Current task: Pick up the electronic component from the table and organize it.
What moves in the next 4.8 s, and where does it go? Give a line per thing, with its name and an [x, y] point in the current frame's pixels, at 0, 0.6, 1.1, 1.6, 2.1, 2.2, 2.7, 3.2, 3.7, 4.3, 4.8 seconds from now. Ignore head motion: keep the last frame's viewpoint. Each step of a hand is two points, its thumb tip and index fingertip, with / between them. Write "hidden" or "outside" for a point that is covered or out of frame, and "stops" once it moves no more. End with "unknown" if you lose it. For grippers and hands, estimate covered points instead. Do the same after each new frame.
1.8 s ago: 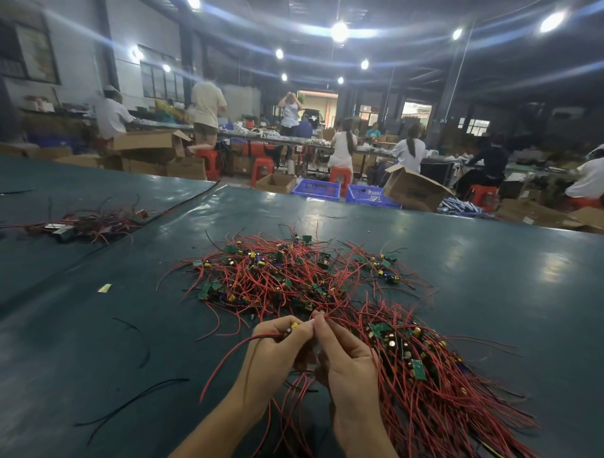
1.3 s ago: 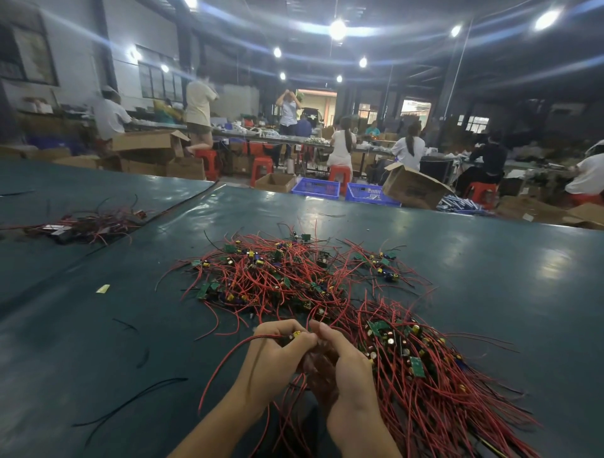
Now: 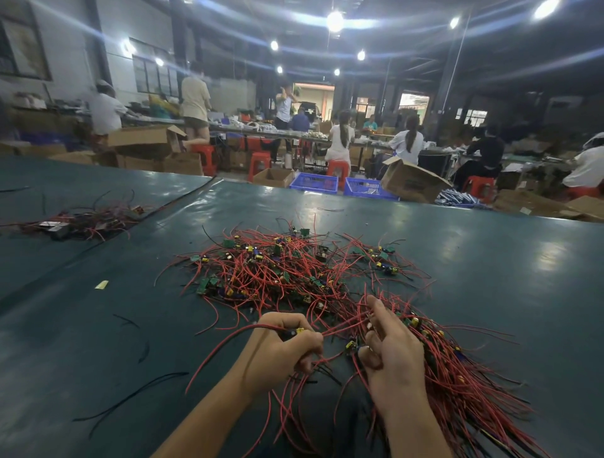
small circuit board with red wires: [297, 331] [297, 332] [317, 319] [351, 310] [364, 352] stops
small circuit board with red wires: hidden hidden hidden hidden hidden hidden hidden hidden hidden [307, 385] [281, 347]
left hand: [322, 333]/[316, 353] [326, 331]/[325, 353] [314, 303]/[324, 328] [314, 305]/[332, 334] [307, 305]/[329, 335] [306, 306]/[326, 335] [286, 328]/[283, 303] [264, 319]/[266, 302] [253, 295]/[261, 303] [307, 334]/[306, 351] [270, 286]/[284, 312]
right hand: [369, 303]/[362, 298] [369, 302]/[339, 305] [329, 301]/[313, 326] [362, 296]/[344, 312] [381, 318]/[382, 313] [385, 316]/[385, 312] [376, 285]/[363, 282] [270, 297]/[275, 295] [313, 301]/[305, 334] [361, 305]/[336, 316] [292, 327]/[279, 326]

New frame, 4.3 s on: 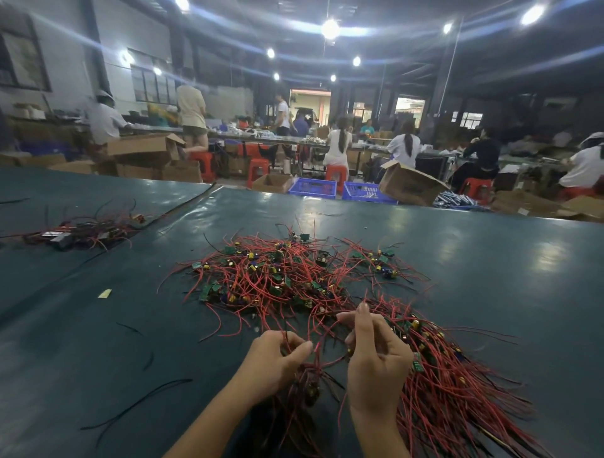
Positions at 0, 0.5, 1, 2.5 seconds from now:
small circuit board with red wires: [311, 389] [285, 352] [286, 358] [290, 324]
left hand: [310, 338]/[309, 356] [272, 292]/[287, 317] [275, 288]/[299, 313] [309, 316]/[307, 340]
right hand: [363, 309]/[338, 320] [295, 332]/[282, 331] [288, 336]/[286, 349] [318, 320]/[309, 328]

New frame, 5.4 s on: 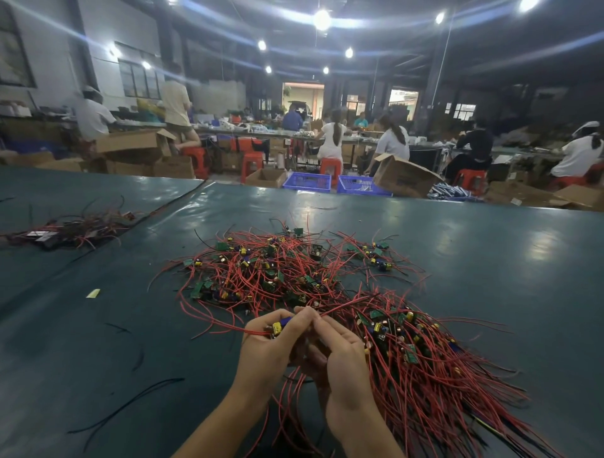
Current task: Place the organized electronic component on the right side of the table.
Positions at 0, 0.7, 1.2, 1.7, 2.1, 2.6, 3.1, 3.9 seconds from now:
small circuit board with red wires: [281, 326] [276, 320] [274, 319] [285, 326] [302, 328] [315, 302] [363, 298] [359, 351]
left hand: [309, 316]/[312, 335] [305, 312]/[298, 336] [303, 311]/[297, 330] [319, 323]/[304, 340] [282, 291]/[302, 334] [310, 311]/[311, 295] [317, 334]/[327, 323] [266, 369]/[275, 358]
right hand: [307, 314]/[291, 311] [362, 303]/[346, 297] [308, 310]/[293, 317] [369, 301]/[348, 299] [344, 298]/[309, 306] [320, 299]/[301, 315] [368, 295]/[364, 293] [346, 338]/[350, 326]

